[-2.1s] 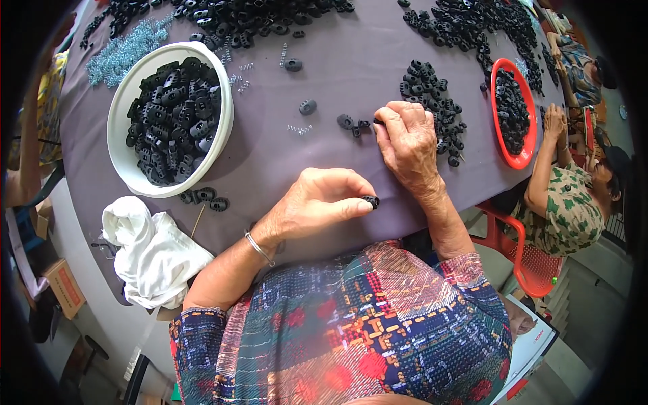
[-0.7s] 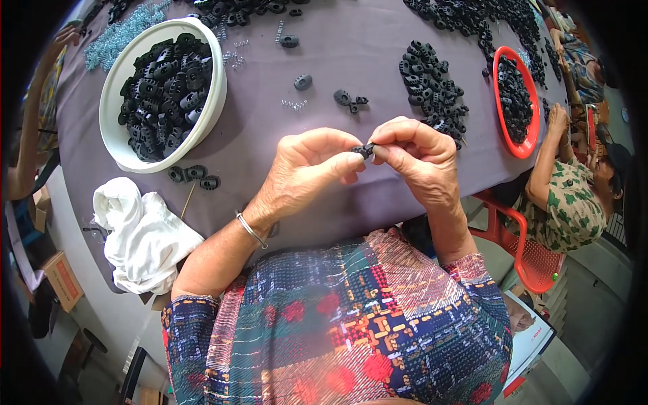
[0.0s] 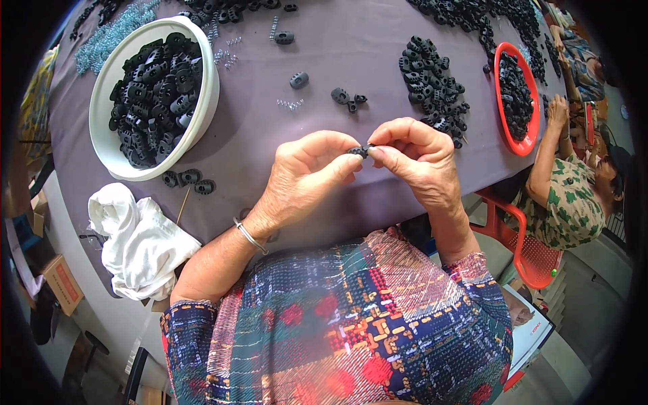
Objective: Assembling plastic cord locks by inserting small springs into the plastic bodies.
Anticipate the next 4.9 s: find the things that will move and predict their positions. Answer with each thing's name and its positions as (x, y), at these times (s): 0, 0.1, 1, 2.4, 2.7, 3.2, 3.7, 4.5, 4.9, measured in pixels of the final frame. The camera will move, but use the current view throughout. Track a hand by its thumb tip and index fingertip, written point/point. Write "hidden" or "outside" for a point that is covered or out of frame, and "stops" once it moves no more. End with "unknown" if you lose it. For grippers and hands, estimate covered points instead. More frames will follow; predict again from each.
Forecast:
black cord lock body: (355, 153) (356, 153) (357, 152) (351, 139) (352, 143) (353, 142) (364, 157) (386, 203) (384, 207)
black cord lock plunger: (366, 151) (366, 151) (367, 150) (361, 136) (362, 141) (363, 139) (373, 156) (395, 205) (394, 211)
left hand: (355, 162)/(358, 150) (356, 163)/(359, 151) (355, 161)/(357, 151) (348, 144)/(354, 139) (353, 150)/(357, 144) (351, 147)/(358, 141) (356, 158)/(365, 157) (378, 203)/(385, 206) (374, 212)/(383, 212)
right hand: (374, 152)/(372, 142) (373, 153)/(372, 142) (375, 152)/(374, 146) (371, 142)/(366, 133) (372, 145)/(371, 136) (365, 158)/(367, 133) (388, 132)/(388, 109) (324, 125)/(318, 108) (322, 134)/(309, 112)

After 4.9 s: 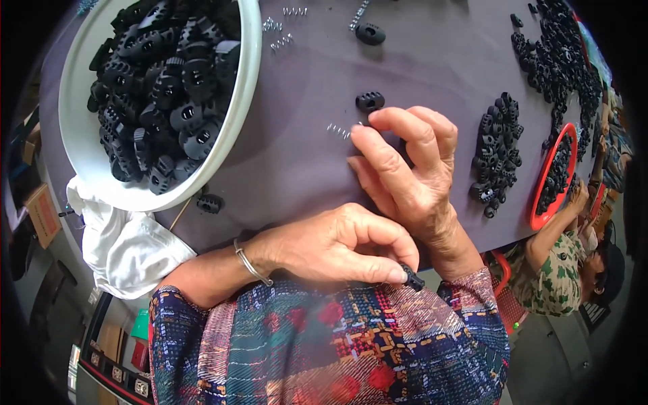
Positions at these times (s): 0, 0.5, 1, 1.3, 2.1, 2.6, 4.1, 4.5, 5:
black cord lock body: (409, 276) (405, 211) (395, 176) (398, 178) (393, 184) (392, 185) (390, 185) (390, 184) (393, 177)
black cord lock plunger: (417, 283) (418, 213) (408, 170) (409, 169) (401, 172) (400, 173) (395, 173) (396, 172) (398, 166)
left hand: (399, 281)/(405, 278) (394, 211)/(406, 205) (373, 178)/(397, 161) (377, 173)/(399, 163) (378, 178)/(389, 175) (378, 181)/(387, 180) (375, 182)/(381, 183) (378, 177)/(383, 178) (380, 172)/(386, 176)
right hand: (367, 161)/(365, 138) (389, 149)/(390, 134) (388, 211)/(430, 177) (389, 190)/(425, 159) (384, 192)/(414, 155) (385, 196)/(408, 161) (381, 195)/(403, 159) (380, 190)/(402, 157) (381, 189)/(410, 153)

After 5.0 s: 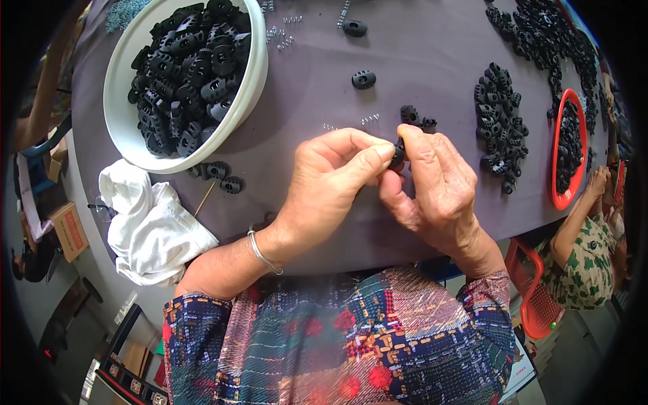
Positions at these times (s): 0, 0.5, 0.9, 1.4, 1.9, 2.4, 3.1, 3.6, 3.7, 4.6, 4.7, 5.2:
black cord lock body: (397, 155) (392, 157) (391, 158) (392, 153) (391, 152) (394, 155) (387, 144) (385, 142) (384, 140) (386, 151) (388, 152) (384, 158)
black cord lock plunger: (400, 144) (396, 146) (394, 147) (395, 141) (397, 140) (401, 146) (393, 138) (393, 131) (392, 130) (392, 138) (394, 138) (389, 146)
left hand: (384, 151)/(391, 156) (382, 153)/(387, 154) (377, 146)/(385, 156) (379, 145)/(388, 150) (379, 142)/(391, 146) (383, 152)/(392, 152) (375, 147)/(385, 138) (372, 141)/(384, 137) (368, 137)/(382, 132) (375, 147)/(388, 149) (376, 148)/(387, 149) (376, 153)/(383, 157)
right hand: (390, 171)/(406, 128) (384, 172)/(400, 132) (381, 173)/(399, 135) (385, 167)/(401, 128) (407, 160)/(400, 127) (407, 148)/(400, 141) (401, 138)/(394, 133) (401, 141)/(400, 123) (400, 153)/(405, 115) (381, 163)/(399, 123) (381, 165)/(400, 126) (383, 171)/(394, 134)

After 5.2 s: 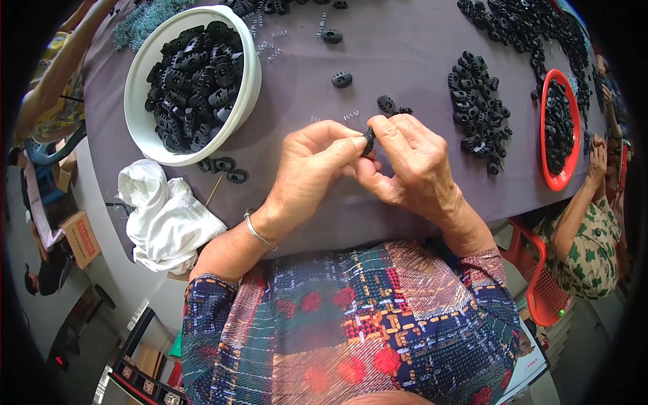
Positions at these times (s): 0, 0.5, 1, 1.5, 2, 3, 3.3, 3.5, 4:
right hand: (369, 156)/(375, 122) (366, 161)/(378, 139) (368, 153)/(380, 134) (365, 156)/(375, 128) (367, 157)/(374, 116) (365, 159)/(371, 123) stops

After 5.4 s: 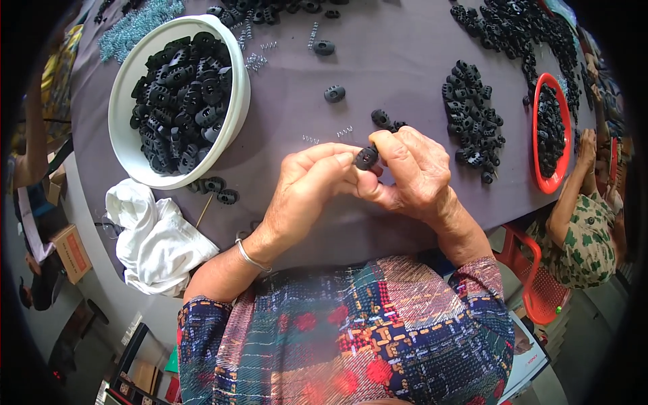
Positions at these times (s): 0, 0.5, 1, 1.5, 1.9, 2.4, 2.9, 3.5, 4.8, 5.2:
black cord lock body: (367, 158) (376, 157) (372, 148) (398, 128) (353, 160) hidden hidden hidden hidden hidden
left hand: (342, 153)/(366, 155) (361, 158)/(372, 155) (360, 152)/(372, 157) (384, 178)/(386, 170) (398, 218)/(393, 212) (399, 223)/(393, 215) (389, 275)/(389, 250) (387, 278)/(390, 253) (393, 267)/(390, 248) (397, 265)/(393, 246)
right hand: (361, 162)/(377, 140) (366, 164)/(371, 131) (373, 155)/(364, 139) (404, 130)/(396, 119) (363, 160)/(357, 147) (355, 101)/(346, 84) (414, 110)/(410, 96) (397, 124)/(393, 97) (362, 136)/(354, 126) (356, 96)/(349, 79)

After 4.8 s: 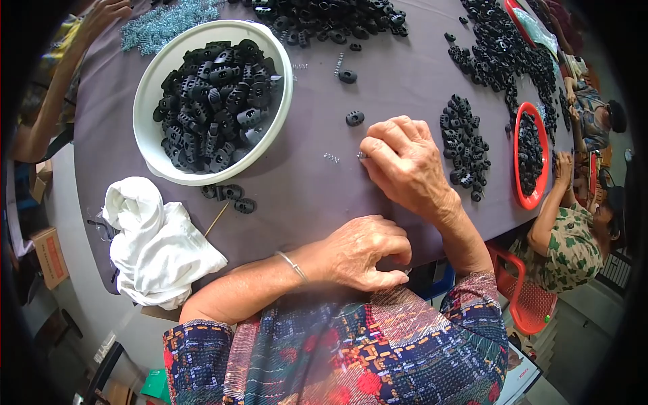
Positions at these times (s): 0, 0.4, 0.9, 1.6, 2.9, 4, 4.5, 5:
black cord lock body: (354, 118) (361, 116) (423, 186) (403, 215) (390, 182) (398, 198) (399, 198) (394, 181)
small metal spring: (361, 155) (361, 155) (361, 155) (361, 155) (403, 177) hidden hidden hidden
black cord lock plunger: (408, 148) (408, 148) (408, 148) (408, 148) (408, 148) (408, 148) (406, 146) (416, 164)
left hand: (400, 277)/(396, 261) (404, 276)/(399, 259) (403, 223)/(400, 205) (397, 221)/(395, 211) (380, 191)/(380, 176) (388, 204)/(390, 190) (390, 206)/(391, 196) (385, 189)/(385, 177)
right hand: (373, 159)/(369, 148) (369, 122)/(366, 107) (414, 191)/(424, 175) (421, 211)/(422, 196) (408, 178)/(413, 171) (432, 147)/(431, 137) (411, 152)/(405, 140) (415, 166)/(414, 154)

